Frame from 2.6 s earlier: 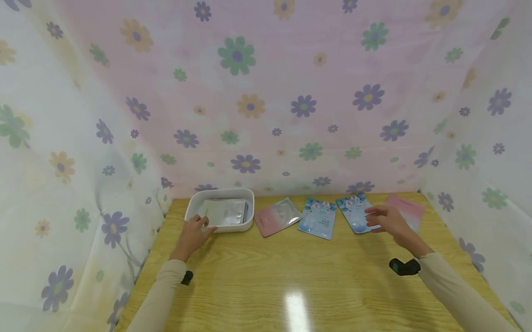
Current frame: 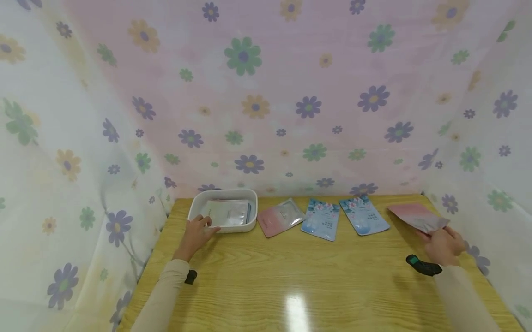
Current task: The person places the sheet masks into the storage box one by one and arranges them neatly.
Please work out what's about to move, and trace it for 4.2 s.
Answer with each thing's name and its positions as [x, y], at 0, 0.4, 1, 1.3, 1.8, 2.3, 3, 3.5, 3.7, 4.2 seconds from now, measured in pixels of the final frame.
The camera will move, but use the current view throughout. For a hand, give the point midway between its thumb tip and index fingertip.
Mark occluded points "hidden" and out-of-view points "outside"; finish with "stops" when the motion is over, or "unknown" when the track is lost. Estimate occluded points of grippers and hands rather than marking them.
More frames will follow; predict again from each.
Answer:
pink and silver sheet mask packet: [418, 218] [394, 212] [354, 202] [332, 201] [301, 201] [285, 204] [265, 202] [255, 201] [251, 202] [240, 202]

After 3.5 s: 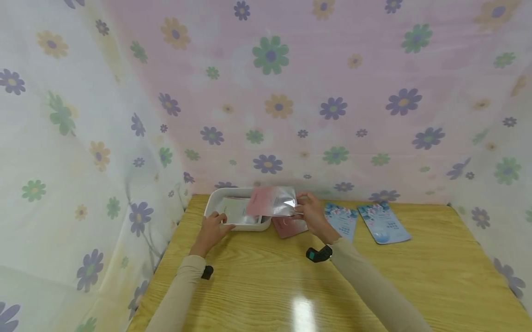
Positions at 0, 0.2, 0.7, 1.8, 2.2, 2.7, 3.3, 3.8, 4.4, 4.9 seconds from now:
pink and silver sheet mask packet: [272, 201] [268, 202] [256, 201] [243, 211] stops
right hand: [300, 203] [295, 203] [281, 200] [266, 209] [265, 204] [289, 205] [334, 208] [360, 214] [385, 226] [399, 234]

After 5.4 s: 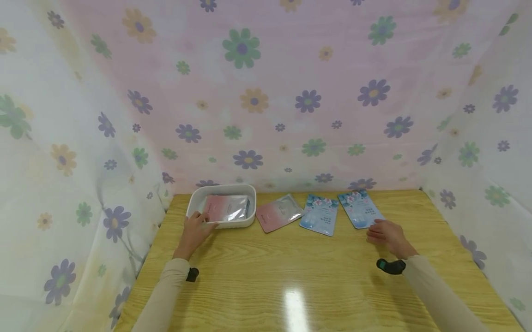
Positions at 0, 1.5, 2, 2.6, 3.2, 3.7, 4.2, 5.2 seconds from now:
blue floral sheet mask packet: [361, 209] [363, 208] [363, 201] [341, 198] [314, 195] [289, 193] [263, 197] [235, 199]
right hand: [381, 225] [387, 216] [389, 211] [366, 205] [338, 198] [315, 194] [289, 194] [258, 196]

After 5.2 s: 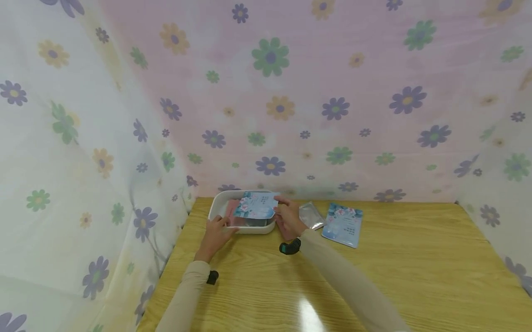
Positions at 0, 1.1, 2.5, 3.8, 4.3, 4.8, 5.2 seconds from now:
blue floral sheet mask packet: [257, 205] [246, 212] stops
right hand: [279, 202] [268, 214] [332, 219] [358, 240] [361, 237] [362, 243] [365, 239]

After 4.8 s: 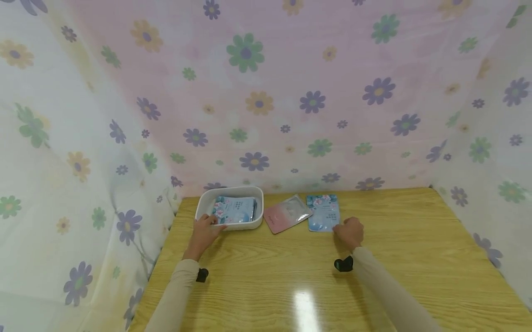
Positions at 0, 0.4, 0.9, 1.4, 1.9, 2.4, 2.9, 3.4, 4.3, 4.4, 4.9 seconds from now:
blue floral sheet mask packet: [323, 213] [325, 215] [326, 216] [325, 216] [332, 223] [337, 221] [339, 217] [341, 208] [295, 198] [290, 198] [273, 201]
right hand: [345, 231] [348, 228] [354, 226] [345, 231] [356, 229] [359, 226] [364, 219] [366, 208] [321, 194] [316, 195] [297, 195]

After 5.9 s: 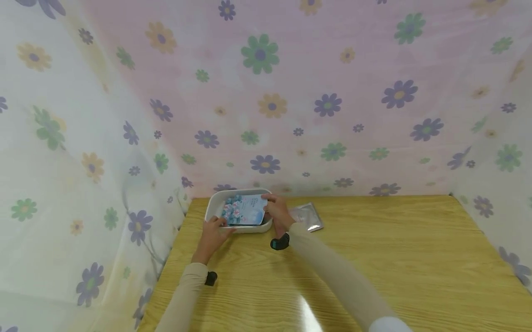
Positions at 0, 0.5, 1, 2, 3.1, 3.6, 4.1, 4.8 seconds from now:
pink and silver sheet mask packet: [301, 219] [301, 219] [301, 219] [301, 220] [296, 224] [300, 223] [311, 220] [312, 211]
right hand: [269, 203] [266, 206] [280, 203] [323, 211] [318, 221] [324, 218] [336, 213] [340, 207]

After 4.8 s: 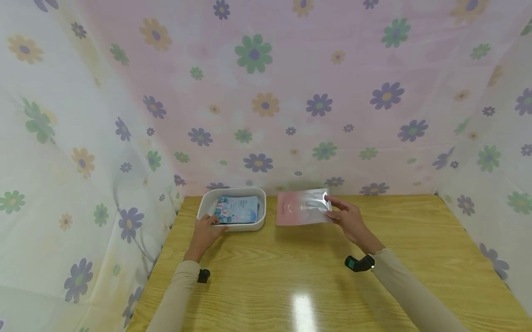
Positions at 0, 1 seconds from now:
pink and silver sheet mask packet: [303, 207] [277, 198]
right hand: [330, 205] [304, 197]

